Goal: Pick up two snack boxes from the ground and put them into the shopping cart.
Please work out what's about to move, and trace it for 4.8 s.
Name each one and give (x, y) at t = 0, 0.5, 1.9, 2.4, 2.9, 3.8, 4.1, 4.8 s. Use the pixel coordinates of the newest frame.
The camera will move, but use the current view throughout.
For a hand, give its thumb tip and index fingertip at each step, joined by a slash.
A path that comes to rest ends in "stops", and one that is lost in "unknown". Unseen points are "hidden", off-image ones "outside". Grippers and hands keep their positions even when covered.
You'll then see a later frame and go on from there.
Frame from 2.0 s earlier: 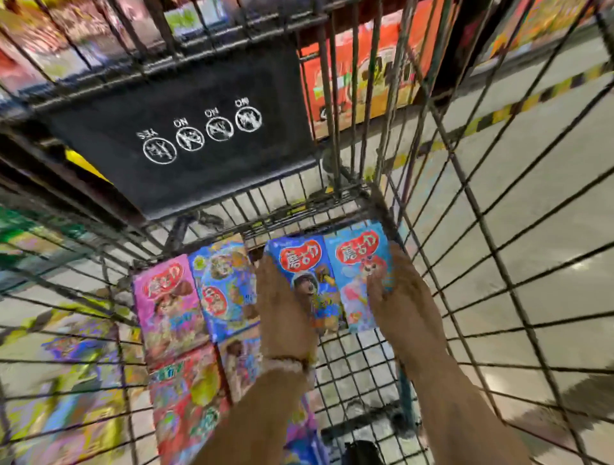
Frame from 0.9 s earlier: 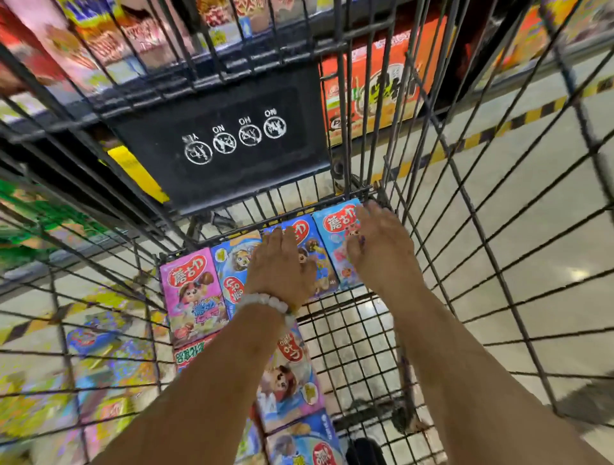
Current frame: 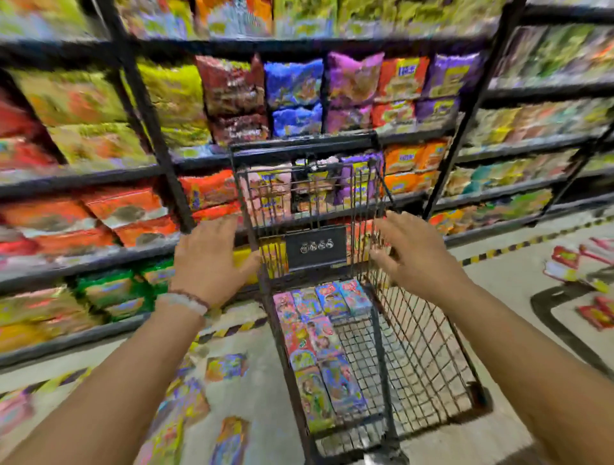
orange and blue SpongeBob snack box: hidden (189, 400) (189, 400) (189, 400) (192, 397) (198, 415) (197, 410) (99, 366)
orange and blue SpongeBob snack box: (231, 441) (231, 441) (231, 441) (231, 441) (227, 449) (236, 404) (232, 398) (160, 361)
left hand: (258, 255)/(229, 231) (167, 402)/(124, 346) (62, 369)/(56, 356) (158, 404)/(157, 389) (196, 407)/(208, 396) (199, 420)/(208, 395) (203, 405)/(202, 395) (97, 351)/(98, 349)
right hand: (371, 250)/(375, 215) (348, 359)/(359, 302) (151, 327)/(173, 310) (207, 405)/(218, 389) (225, 436)/(230, 436) (231, 405)/(235, 395) (228, 400)/(231, 393) (162, 357)/(163, 353)

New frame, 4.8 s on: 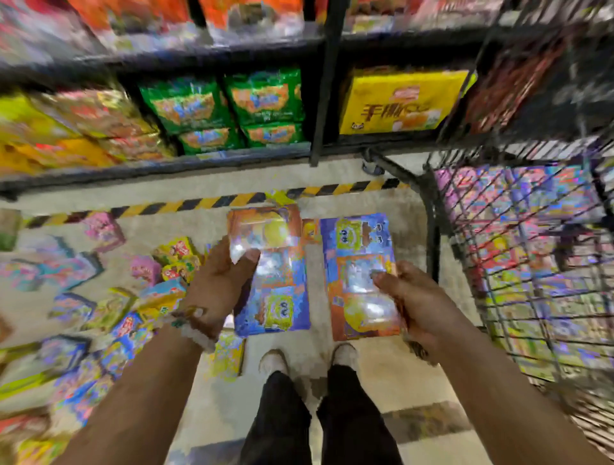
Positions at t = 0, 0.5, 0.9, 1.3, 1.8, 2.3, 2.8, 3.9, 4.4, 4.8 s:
orange and blue SpongeBob snack box: (269, 269) outside outside outside outside outside (585, 263) (585, 264) (583, 259) (575, 260)
orange and blue SpongeBob snack box: (361, 277) hidden hidden outside outside outside outside outside stops
left hand: (261, 245)/(260, 241) (582, 322)/(595, 288) outside outside outside outside/(575, 245) (581, 245)/(547, 238) (586, 258)/(558, 247) (593, 264)/(563, 249) (593, 271)/(561, 248)

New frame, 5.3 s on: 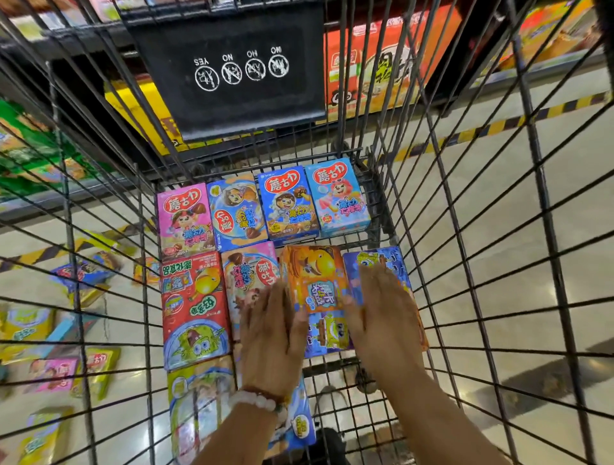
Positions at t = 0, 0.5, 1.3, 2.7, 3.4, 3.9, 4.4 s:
orange and blue SpongeBob snack box: (319, 298) (321, 299) (313, 286) stops
left hand: (303, 301)/(286, 282) (297, 304)/(291, 283) (339, 336)/(317, 295) unknown
right hand: (341, 297)/(358, 261) (364, 290)/(370, 263) (364, 299)/(380, 272) (300, 211)/(315, 25) unknown

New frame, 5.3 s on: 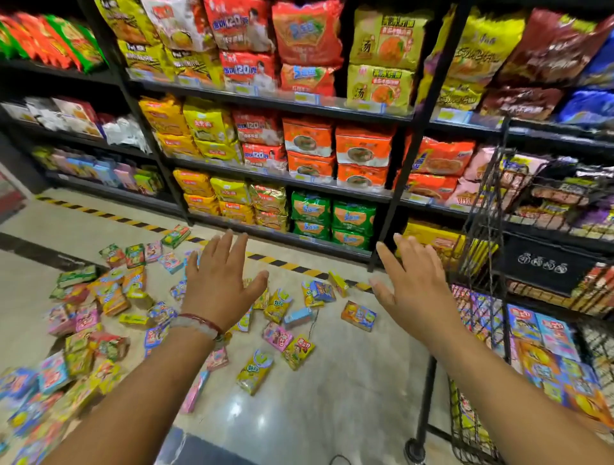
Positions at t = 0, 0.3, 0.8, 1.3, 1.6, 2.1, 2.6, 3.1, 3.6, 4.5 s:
yellow SpongeBob snack box: (255, 371) (255, 371) (255, 371) (255, 371) (258, 370) (250, 361) (248, 338) (232, 267) (299, 277) (561, 410)
yellow-green snack box with red logo: (298, 351) (298, 351) (298, 351) (298, 351) (292, 355) (306, 356) (288, 328) (307, 261) (397, 312) outside
left hand: (265, 269)/(240, 234) (242, 266)/(222, 248) (220, 276)/(206, 265) (257, 347)/(244, 339) (264, 369)/(248, 349) (256, 354)/(250, 349) (247, 333)/(246, 328) (233, 257)/(231, 254) (306, 265)/(311, 265) (557, 382)/(559, 380)
right hand: (373, 274)/(383, 249) (332, 258)/(340, 238) (302, 264)/(311, 252) (300, 354)/(298, 334) (304, 362)/(293, 346) (301, 356)/(304, 345) (294, 325)/(290, 322) (316, 255)/(311, 255) (431, 313)/(420, 313) outside

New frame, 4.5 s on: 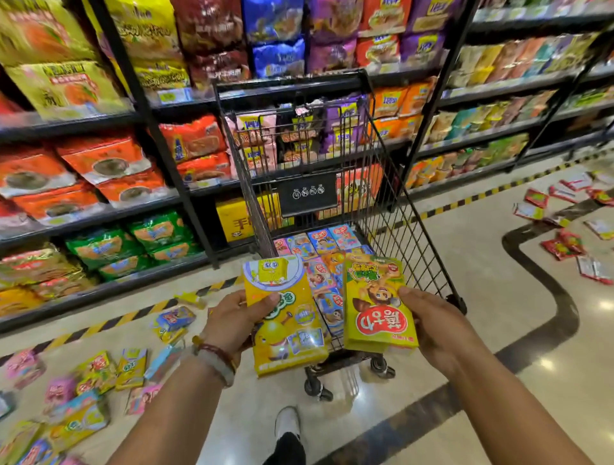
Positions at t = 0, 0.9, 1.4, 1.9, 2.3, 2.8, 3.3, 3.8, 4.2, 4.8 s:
yellow SpongeBob snack box: (285, 313) (307, 236) (288, 251) (275, 249) (277, 248) (279, 247) stops
yellow-green snack box with red logo: (378, 302) (348, 243) (312, 249) (299, 242) (300, 241) stops
left hand: (277, 293)/(278, 291) (301, 227)/(292, 222) (287, 243)/(276, 240) (285, 250)/(273, 240) (286, 249)/(275, 240) (307, 187)/(291, 180) (214, 183)/(172, 167) (163, 292)/(92, 260) outside outside
right hand: (396, 288)/(387, 293) (354, 230)/(353, 232) (318, 244)/(320, 242) (302, 242)/(301, 230) (304, 241)/(303, 229) (333, 189)/(333, 176) (313, 167)/(313, 131) (318, 212)/(314, 162) (223, 247)/(218, 194) (78, 256)/(116, 225)

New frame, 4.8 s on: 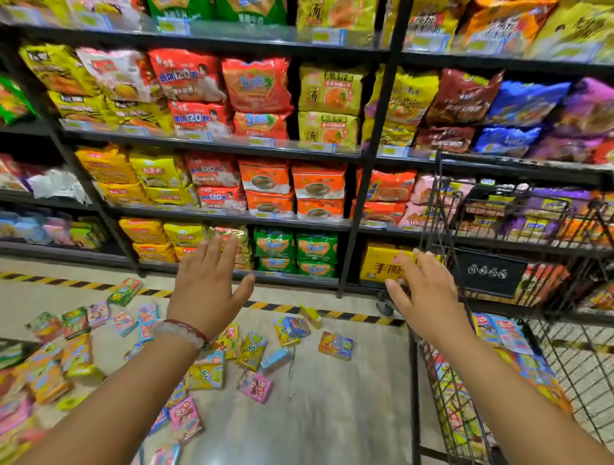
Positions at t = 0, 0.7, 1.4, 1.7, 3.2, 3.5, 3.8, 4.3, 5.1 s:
blue snack box with red logo: (296, 327) (296, 327) (296, 325) (295, 333) (344, 238) (408, 271) (463, 291) (497, 305) (462, 361)
orange and blue SpongeBob snack box: (336, 345) (336, 345) (333, 341) (336, 349) (415, 246) (533, 298) (608, 331) (604, 360) (511, 374)
left hand: (252, 272)/(230, 234) (286, 237)/(272, 229) (299, 313)/(290, 304) (299, 326)/(294, 314) (353, 231)/(352, 230) (422, 263)/(422, 265) (479, 282)/(477, 284) (522, 293)/(500, 291) (485, 343)/(457, 346)
right hand: (388, 278)/(397, 259) (356, 234)/(363, 226) (330, 334)/(333, 321) (330, 342)/(330, 328) (427, 236)/(422, 235) (567, 287)/(559, 287) outside outside (530, 359)/(531, 368)

